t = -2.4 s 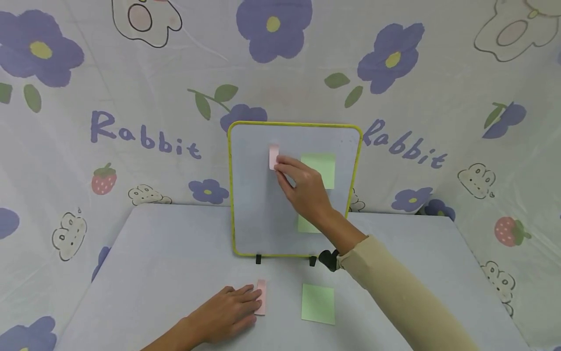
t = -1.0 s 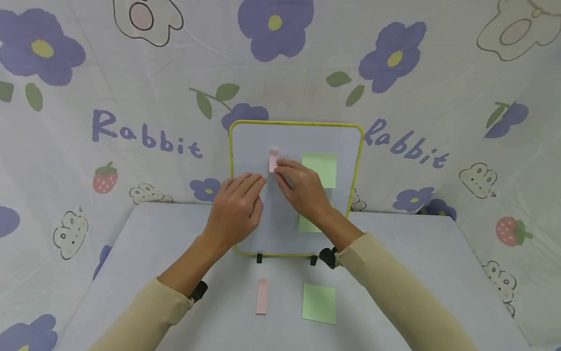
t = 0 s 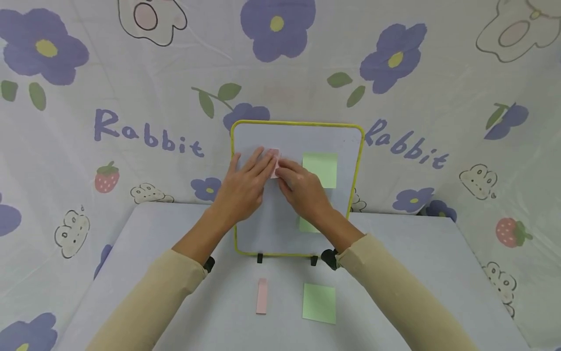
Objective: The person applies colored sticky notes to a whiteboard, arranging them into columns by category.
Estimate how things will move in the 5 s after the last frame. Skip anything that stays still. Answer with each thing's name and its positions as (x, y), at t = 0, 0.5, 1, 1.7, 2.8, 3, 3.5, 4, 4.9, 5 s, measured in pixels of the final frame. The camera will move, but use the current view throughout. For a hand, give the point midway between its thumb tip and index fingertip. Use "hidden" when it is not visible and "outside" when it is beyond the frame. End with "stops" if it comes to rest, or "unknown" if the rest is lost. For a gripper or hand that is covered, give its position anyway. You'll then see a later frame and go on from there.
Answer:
left hand: (275, 170) (274, 170) (276, 168) (276, 172) (264, 209) (257, 228) (255, 270) (258, 289) stops
right hand: (281, 174) (281, 165) (281, 168) (281, 173) (283, 208) (281, 226) (276, 257) (275, 263) (272, 267) (272, 267)

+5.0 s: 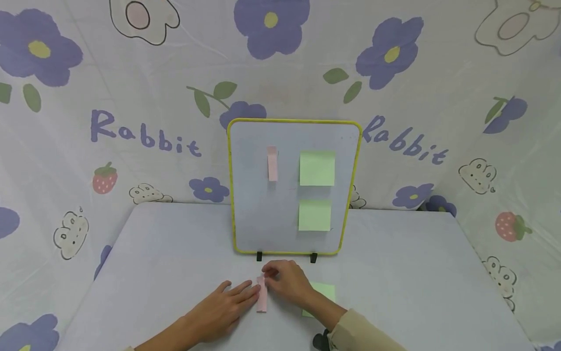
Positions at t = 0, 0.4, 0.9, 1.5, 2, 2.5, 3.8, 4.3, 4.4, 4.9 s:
narrow pink sticky note: (262, 294) (263, 294) (266, 293) (268, 269) (267, 242) (270, 220) (268, 204) stops
left hand: (259, 292) (259, 293) (260, 293) (261, 293) (262, 292) (261, 291) (268, 205) (269, 199) stops
right hand: (271, 266) (270, 267) (270, 267) (275, 246) (276, 223) (279, 204) (277, 189) (277, 188) (277, 188) (278, 196)

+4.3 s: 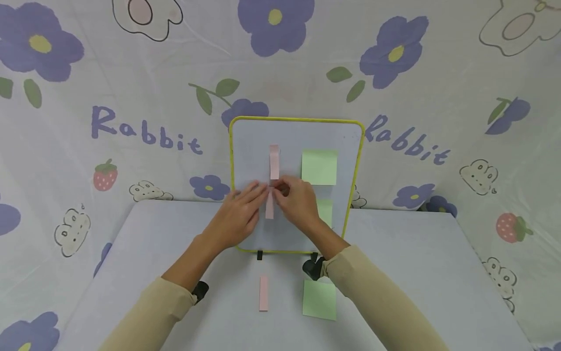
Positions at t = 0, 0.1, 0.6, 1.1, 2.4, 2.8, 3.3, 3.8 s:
right hand: (278, 187) (278, 187) (280, 194) (279, 204) (277, 204) (277, 205) (280, 196) (281, 199)

